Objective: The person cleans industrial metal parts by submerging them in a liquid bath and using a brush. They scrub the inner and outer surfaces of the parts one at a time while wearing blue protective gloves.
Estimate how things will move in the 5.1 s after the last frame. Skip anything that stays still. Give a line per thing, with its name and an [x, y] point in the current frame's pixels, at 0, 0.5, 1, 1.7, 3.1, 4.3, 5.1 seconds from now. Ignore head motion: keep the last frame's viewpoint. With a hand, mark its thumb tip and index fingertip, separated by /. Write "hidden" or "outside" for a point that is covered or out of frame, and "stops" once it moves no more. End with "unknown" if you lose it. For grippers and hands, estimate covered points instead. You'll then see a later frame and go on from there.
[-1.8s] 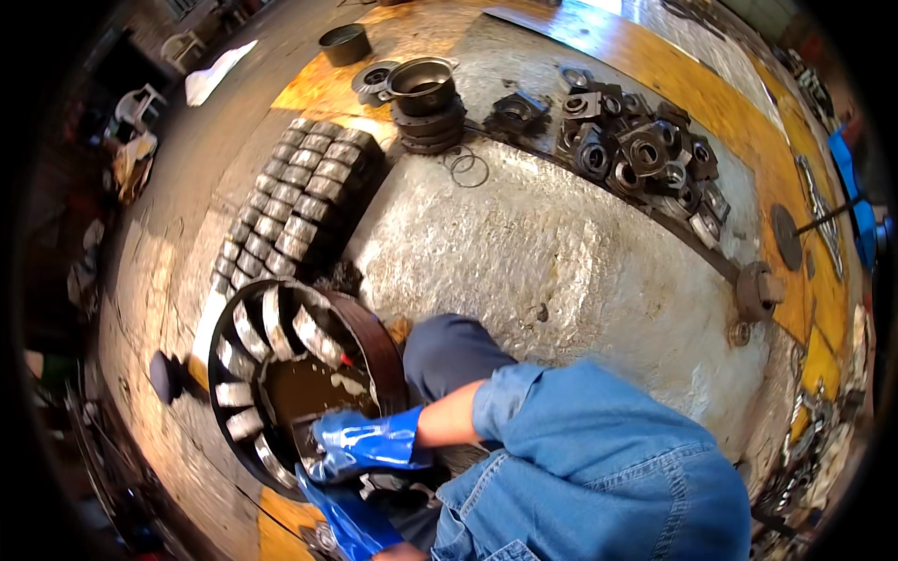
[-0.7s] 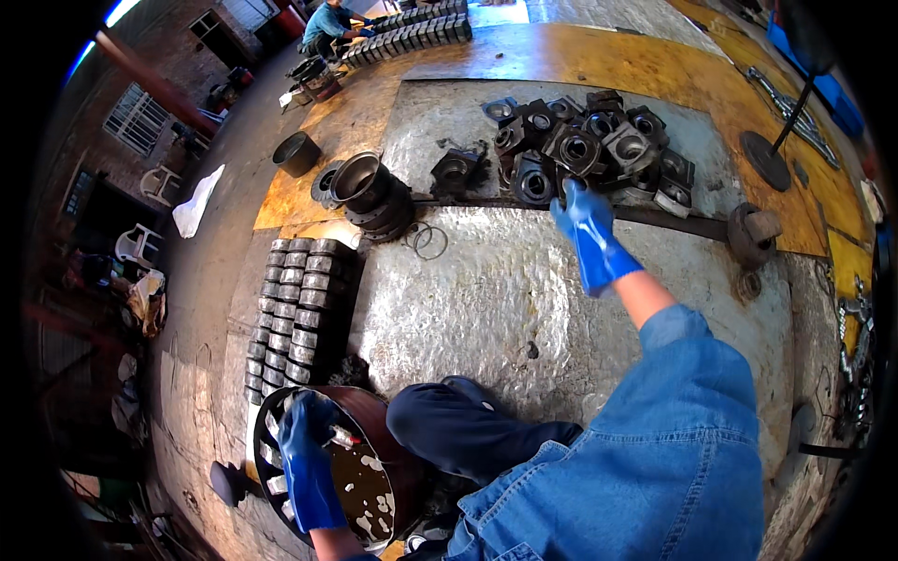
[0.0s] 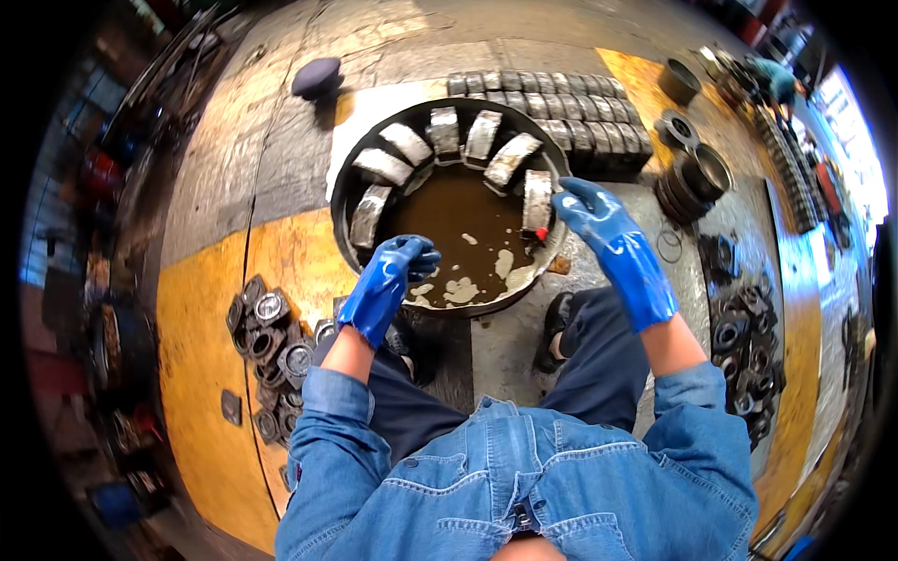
metal bearing housing: [369, 216] [371, 216] [386, 219] [450, 231] [445, 218] [421, 216] [414, 219]
thin metal scraper tool: hidden hidden hidden hidden [498, 220] [483, 248] [444, 246]
left hand: [419, 237]/[429, 243] [331, 211]/[334, 209] [342, 202]/[346, 204] [389, 198]/[395, 200] [462, 243]/[422, 225] [427, 233]/[403, 236] [421, 235]/[398, 232]
right hand: [561, 199]/[562, 185] [391, 235]/[380, 217] [374, 229]/[383, 230] [482, 240]/[495, 224] [524, 216]/[526, 217] [497, 264]/[500, 262] [468, 269]/[470, 265]

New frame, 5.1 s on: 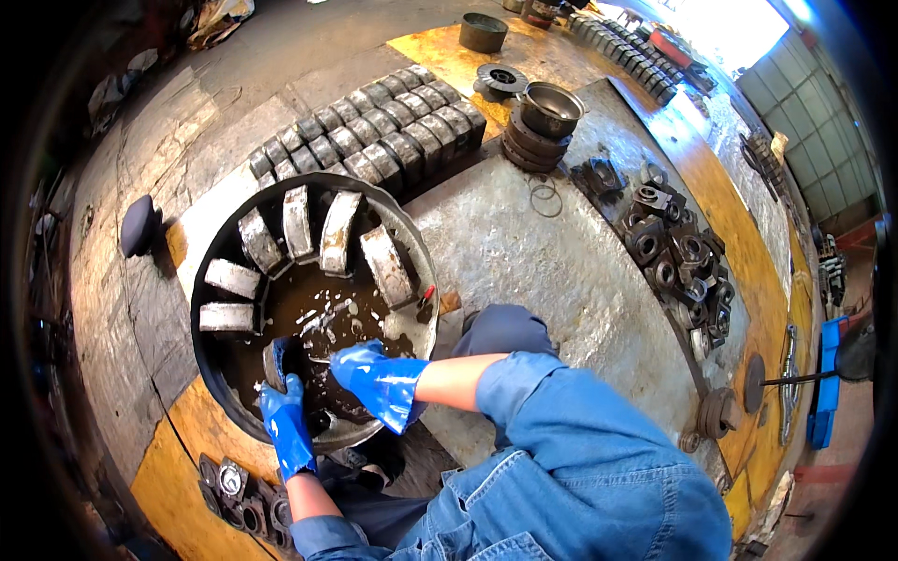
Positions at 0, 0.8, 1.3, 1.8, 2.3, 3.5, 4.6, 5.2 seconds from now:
red-handled brush: [427, 297] [427, 297] [427, 297] [427, 297] [427, 297] hidden [342, 332] [302, 353]
thin metal scraper tool: [323, 360] [326, 351] [333, 366] [350, 363] [349, 366] hidden hidden hidden
left hand: [295, 371]/[275, 377] [301, 371]/[275, 381] [301, 372]/[278, 382] [291, 356]/[283, 374] [288, 359]/[281, 376] [288, 357]/[285, 370] [268, 365]/[286, 365] [266, 392]/[256, 379]
right hand: [357, 369]/[357, 363] [359, 355]/[356, 347] [360, 360]/[364, 357] [371, 358]/[378, 353] [377, 363]/[378, 357] [425, 328]/[421, 320] [332, 342]/[346, 337] [293, 362]/[292, 360]

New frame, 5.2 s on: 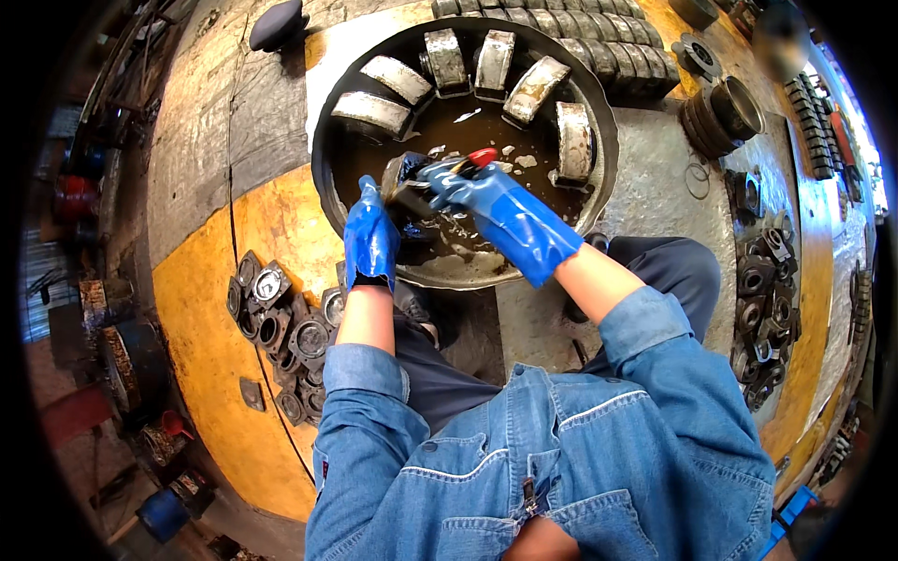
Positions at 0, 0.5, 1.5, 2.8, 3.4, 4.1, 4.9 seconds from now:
metal bearing housing: [403, 180] [400, 181] [404, 186] [408, 179] [411, 187] [390, 214] [401, 186]
red-handled brush: [446, 174] [441, 167] [448, 181] [482, 154] [459, 186] [408, 171] [418, 217]
left hand: [376, 200]/[368, 184] [377, 195]/[373, 186] [379, 172]/[399, 184] [406, 173]/[410, 186] [388, 202]/[384, 180] [372, 195]/[380, 184] [382, 180]/[396, 182]
right hand: [430, 180]/[426, 178] [426, 163]/[424, 163] [458, 159]/[444, 168] [473, 152]/[469, 162] [470, 167]/[459, 170] [412, 179]/[412, 177] [420, 213]/[416, 210]

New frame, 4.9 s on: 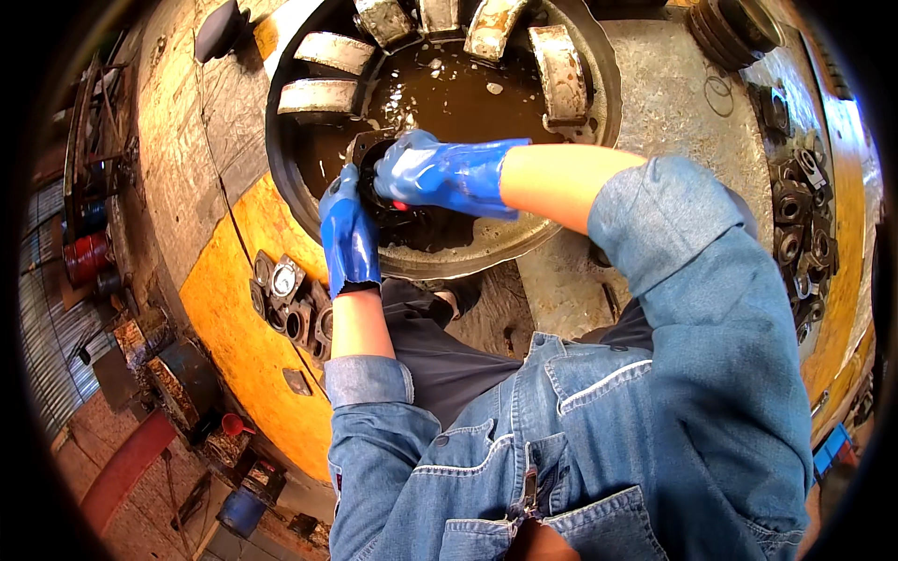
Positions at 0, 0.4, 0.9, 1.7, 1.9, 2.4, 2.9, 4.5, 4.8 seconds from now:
metal bearing housing: [373, 165] [375, 169] [369, 178] [372, 166] [369, 159] [370, 154] [376, 164] [374, 147] [372, 165]
red-handled brush: [397, 196] [401, 153] [405, 170] [397, 165] [377, 171] [379, 197] [424, 151] [370, 183] [417, 143]
right hand: [402, 188]/[399, 185] [395, 175]/[394, 175] [412, 151]/[393, 154] [427, 197]/[427, 187] [402, 203]/[408, 200] [410, 206]/[404, 199] [415, 146]/[411, 140] [406, 215]/[402, 204] [407, 170]/[399, 156]

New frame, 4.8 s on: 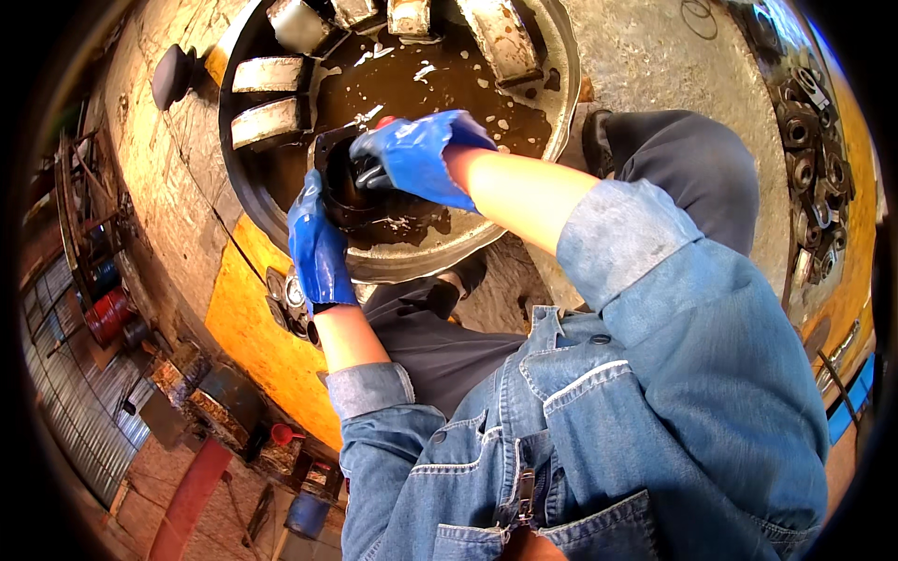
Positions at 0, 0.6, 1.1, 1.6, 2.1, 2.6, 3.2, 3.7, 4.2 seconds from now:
red-handled brush: [376, 135] [356, 124] [357, 170] [371, 156] [386, 142] [356, 122] [352, 154] [349, 180] [390, 138]
right hand: [371, 166]/[362, 152] [363, 165]/[359, 148] [383, 190]/[391, 185] [380, 198]/[379, 192] [371, 161]/[374, 149] [367, 162]/[366, 152] [369, 193]/[381, 182] [367, 190]/[371, 184] [368, 163]/[371, 147]

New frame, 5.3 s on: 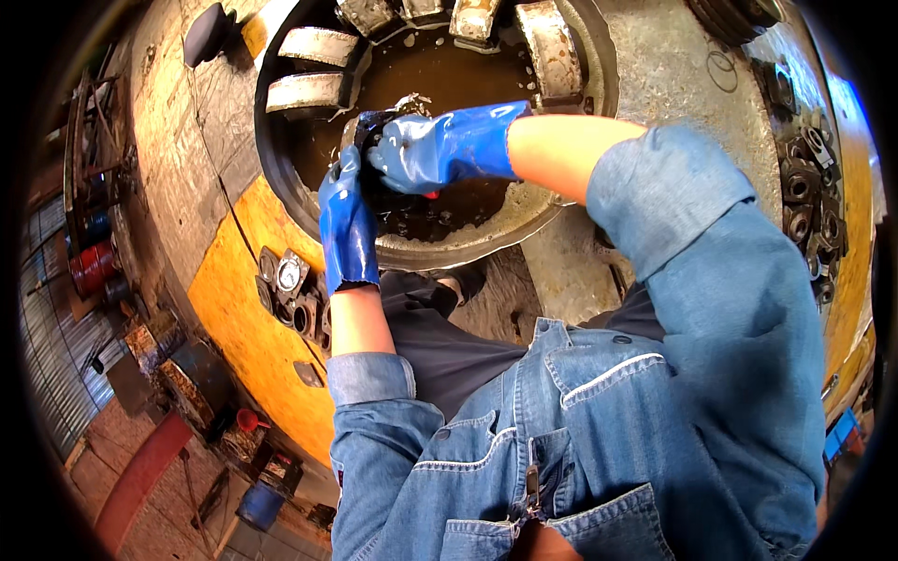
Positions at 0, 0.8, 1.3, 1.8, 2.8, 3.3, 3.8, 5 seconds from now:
metal bearing housing: [365, 137] [371, 147] [363, 143] [361, 146] [378, 135] [377, 140] [374, 135] [388, 121]
red-handled brush: [425, 188] [418, 127] [382, 137] [423, 194] [400, 150] [409, 128] [404, 164] [425, 138]
left hand: [347, 146]/[371, 141] [348, 151]/[366, 151] [348, 149]/[368, 149] [351, 152]/[366, 151] [365, 141]/[376, 148] [362, 150]/[369, 150] [370, 142]/[372, 144] [394, 130]/[389, 131]
right hand: [390, 166]/[395, 161] [411, 118]/[396, 131] [387, 169]/[387, 166] [396, 184]/[393, 169] [417, 159]/[417, 145] [411, 111]/[404, 121] [426, 160]/[415, 152] [442, 156]/[438, 139]

